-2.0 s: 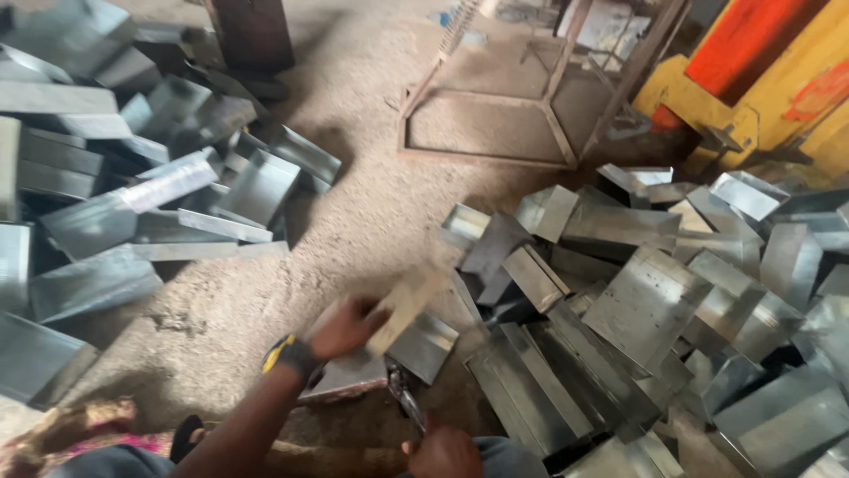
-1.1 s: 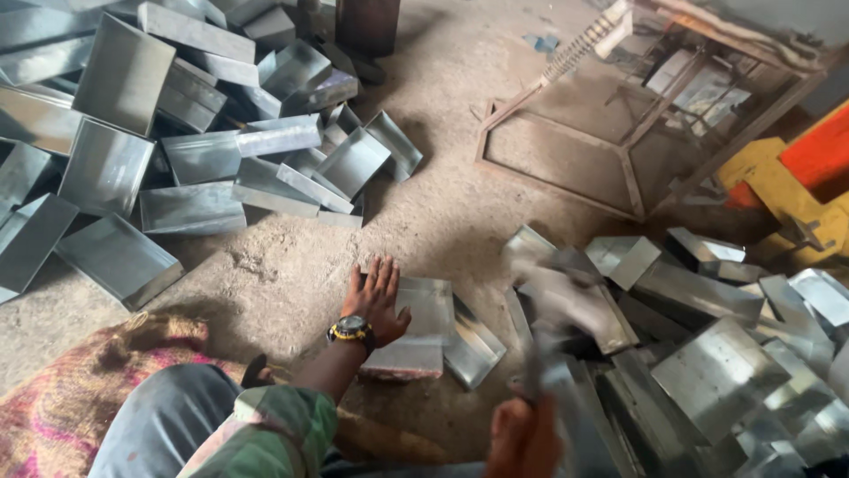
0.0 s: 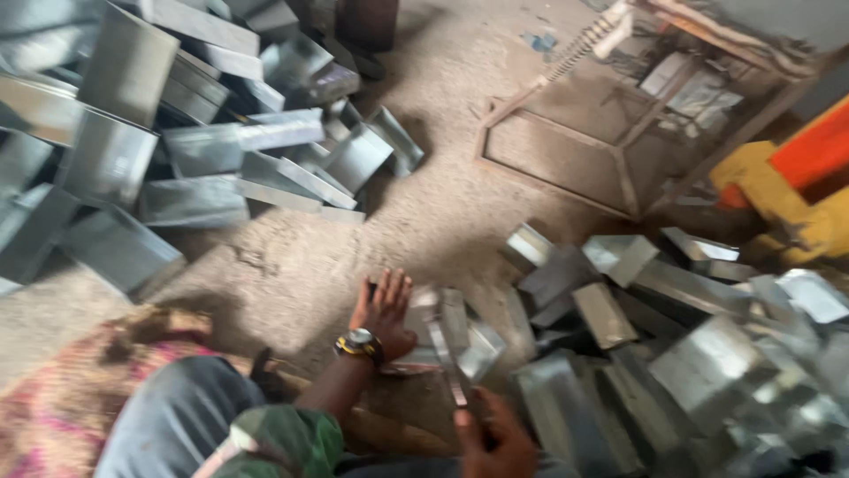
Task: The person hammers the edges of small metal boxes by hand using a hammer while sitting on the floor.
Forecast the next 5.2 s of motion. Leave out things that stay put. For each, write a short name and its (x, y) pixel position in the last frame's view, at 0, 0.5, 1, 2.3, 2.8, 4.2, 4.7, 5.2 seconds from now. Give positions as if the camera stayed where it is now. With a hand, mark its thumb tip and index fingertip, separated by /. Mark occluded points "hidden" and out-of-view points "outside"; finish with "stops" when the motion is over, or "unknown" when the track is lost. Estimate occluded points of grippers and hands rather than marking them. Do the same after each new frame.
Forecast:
ball-peen hammer: (442, 345) (461, 344) (512, 331) (522, 314) (496, 317) (526, 315) (565, 312) (504, 341)
small sheet-metal box: (419, 320) (415, 328) (411, 340) (406, 312) (409, 314) (402, 317) (387, 334) (414, 314)
left hand: (411, 327)/(403, 276) (397, 340)/(396, 281) (400, 300)/(392, 285) (409, 331)/(396, 271) (401, 329)/(394, 282) (410, 323)/(407, 292) (401, 310)/(382, 306) (413, 294)/(412, 282)
right hand: (464, 404)/(481, 393) (469, 383)/(486, 371) (507, 388)/(516, 384) (509, 396)/(518, 370) (496, 378)/(509, 374) (517, 381)/(531, 357) (531, 398)/(555, 364) (506, 392)/(519, 373)

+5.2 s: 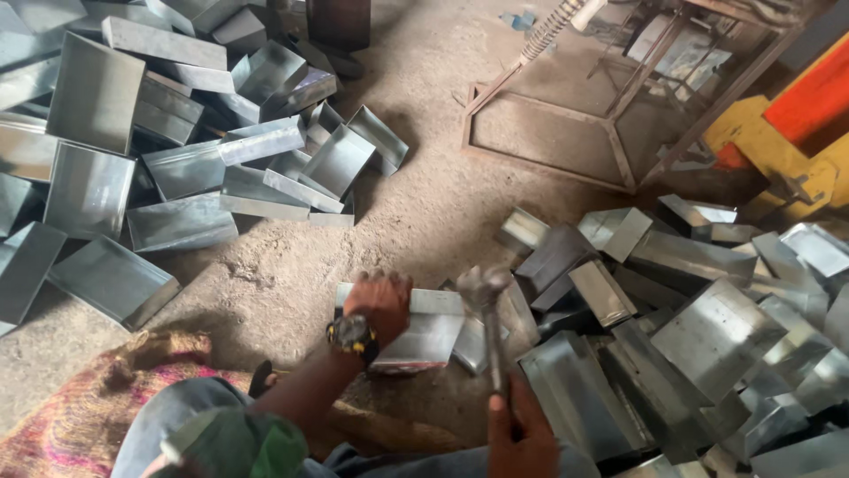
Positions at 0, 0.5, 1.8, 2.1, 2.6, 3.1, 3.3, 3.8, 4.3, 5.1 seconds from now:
ball-peen hammer: (492, 339) (484, 346) (455, 347) (545, 341) (512, 321) (591, 307) (477, 330) (457, 342) (475, 347) (583, 252)
small sheet-metal box: (402, 320) (396, 320) (396, 321) (369, 325) (381, 327) (381, 325) (381, 321) (376, 325) (376, 328) (446, 328)
left hand: (398, 300)/(397, 288) (396, 319)/(392, 294) (349, 334)/(333, 321) (419, 328)/(401, 279) (415, 340)/(402, 298) (417, 331)/(402, 292) (415, 327)/(402, 289) (409, 331)/(397, 299) (400, 330)/(394, 296) (383, 332)/(380, 312)
right hand: (498, 390)/(511, 369) (493, 404)/(505, 387) (458, 415)/(478, 385) (532, 396)/(544, 379) (496, 393)/(524, 370) (538, 385)/(577, 351) (485, 381)/(494, 353) (468, 401)/(479, 369) (483, 398)/(495, 373) (497, 358)/(526, 306)

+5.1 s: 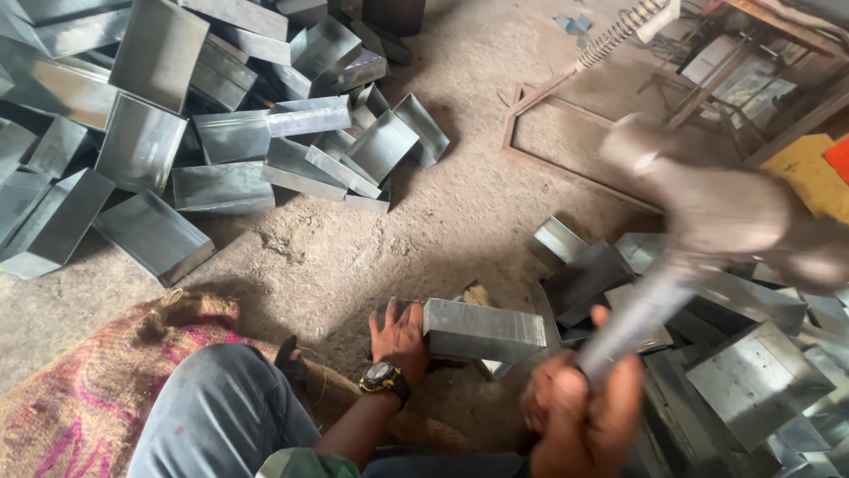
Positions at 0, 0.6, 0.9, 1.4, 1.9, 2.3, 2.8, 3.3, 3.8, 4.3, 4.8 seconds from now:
ball-peen hammer: (670, 279) (554, 262) (468, 314) (499, 309) (405, 345) (504, 317) (452, 334) (438, 349) (493, 352) (572, 368) (577, 374)
small sheet-metal box: (483, 331) (477, 322) (483, 323) (451, 337) (434, 346) (459, 324) (469, 329) (467, 328) (470, 327) outside hidden
small sheet-metal box with a brownish side: (491, 364) (491, 364) (491, 364) (491, 364) (491, 364) (491, 364) (491, 364) (491, 364) (491, 364) (491, 364) (508, 317)
left hand: (419, 325)/(418, 306) (414, 326)/(409, 295) (414, 325)/(410, 293) (392, 334)/(385, 326) (375, 349)/(373, 356) (400, 334)/(388, 325) (402, 343)/(398, 310) (390, 335)/(393, 310) (407, 341)/(397, 316) (339, 40)/(351, 45) (493, 358)/(486, 351)
right hand: (562, 375)/(592, 326) (519, 358)/(552, 313) (482, 374)/(493, 334) (502, 387)/(521, 354) (424, 397)/(437, 363) (495, 386)/(512, 359) (469, 400)/(485, 357) (451, 416)/(465, 371) (493, 412)/(509, 376) (550, 416)/(572, 405) (563, 419)/(581, 412)

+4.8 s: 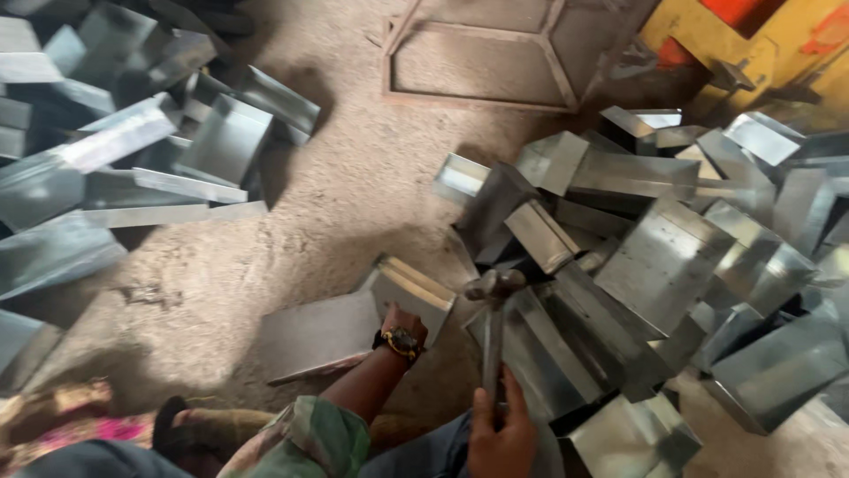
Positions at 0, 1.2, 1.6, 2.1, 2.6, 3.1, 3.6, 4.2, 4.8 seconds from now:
ball-peen hammer: (492, 335) (440, 331) (397, 353) (420, 331) (386, 345) (414, 346) (446, 328) (406, 358) (428, 340)
small sheet-metal box with a brownish side: (409, 300) (257, 350) (241, 361) (248, 381) (265, 388) (290, 380) (291, 367) (261, 343) (268, 370)
left hand: (419, 340)/(412, 334) (312, 315)/(274, 274) (306, 330)/(279, 281) (307, 362)/(274, 298) (308, 382)/(280, 309) (318, 351)/(296, 301) (339, 357)/(319, 305) (341, 329)/(293, 276) (334, 366)/(300, 320)
right hand: (486, 389)/(507, 371) (427, 431)/(457, 379) (414, 434)/(432, 405) (427, 414)/(447, 378) (400, 397)/(417, 375) (418, 390)/(443, 369) (461, 375)/(463, 364) (437, 402)/(448, 383) (433, 419)/(456, 379)

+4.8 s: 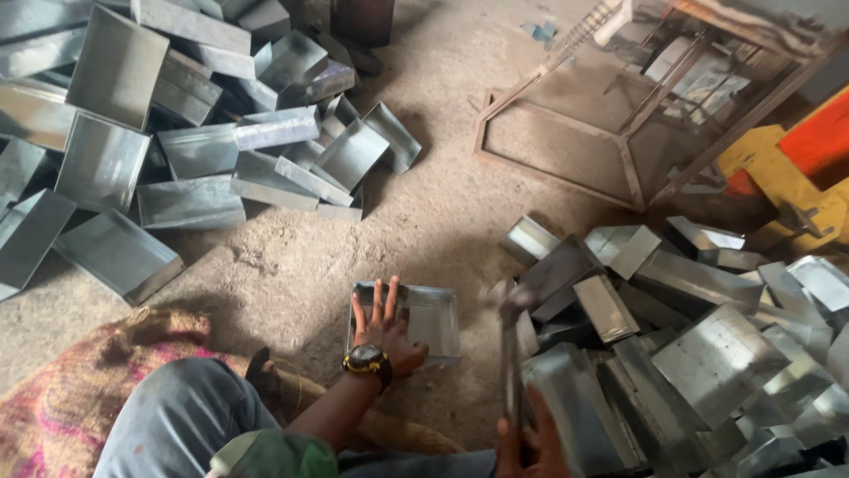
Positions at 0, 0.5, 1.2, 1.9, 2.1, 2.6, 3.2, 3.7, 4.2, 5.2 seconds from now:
ball-peen hammer: (509, 348) (499, 362) (547, 339) (645, 372) (576, 346) (503, 346) (485, 349) (454, 327) (476, 320) (466, 332)
small sheet-metal box with a brownish side: (406, 323) (401, 329) (420, 325) (412, 326) (430, 330) (428, 325) (436, 329) (426, 329) (416, 362) (429, 320)
left hand: (424, 346)/(400, 301) (415, 349)/(394, 315) (419, 325)/(407, 287) (367, 315)/(351, 284) (376, 337)/(366, 300) (371, 338)/(363, 307) (372, 342)/(366, 312) (367, 336)/(362, 325) (356, 355)/(355, 360) (368, 339)/(366, 309)
right hand: (502, 414)/(525, 389) (495, 409)/(510, 394) (525, 410)/(540, 388) (577, 430)/(588, 416) (543, 411)/(556, 389) (471, 397)/(486, 376) (455, 390)/(464, 371) (458, 402)/(465, 387) (446, 400)/(464, 374) (461, 396)/(480, 375)

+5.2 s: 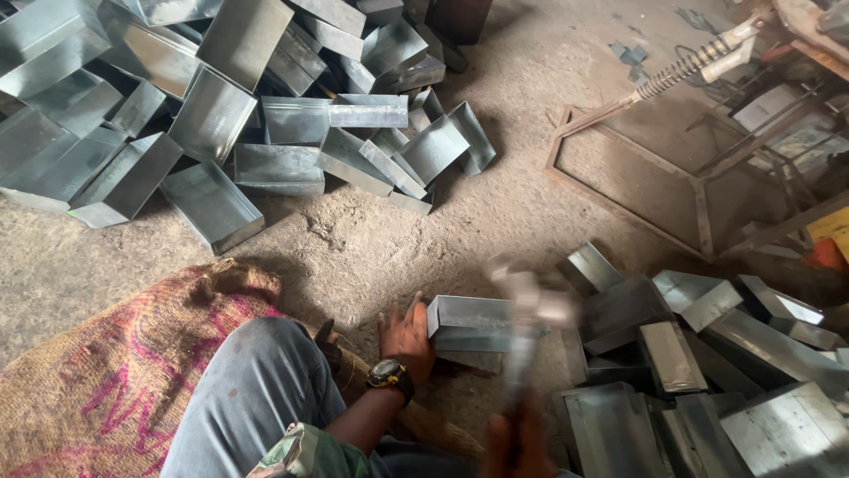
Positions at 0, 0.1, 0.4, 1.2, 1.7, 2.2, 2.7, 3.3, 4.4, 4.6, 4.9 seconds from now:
ball-peen hammer: (523, 345) (475, 353) (584, 348) (618, 352) (728, 401) (599, 363) (738, 422) (523, 365) (487, 347) (509, 352) (563, 388)
small sheet-metal box with a brownish side: (482, 325) (485, 326) (484, 329) (473, 314) (455, 326) (452, 328) (459, 329) (461, 330) (469, 332) (472, 333) (476, 323)
left hand: (419, 332)/(422, 302) (415, 334)/(419, 300) (418, 337)/(417, 303) (406, 331)/(406, 295) (407, 314)/(406, 291) (400, 318)/(402, 292) (401, 319)/(405, 291) (406, 328)/(408, 296) (411, 332)/(409, 303) (414, 333)/(410, 303) (441, 311)/(451, 281)
right hand: (510, 407)/(529, 390) (505, 412)/(526, 392) (549, 415)/(558, 397) (569, 424)/(568, 411) (644, 470)/(653, 428) (584, 441)/(584, 406) (622, 449)/(619, 414) (529, 413)/(529, 412) (487, 409)/(497, 392) (491, 414)/(501, 399) (536, 420)/(540, 410)

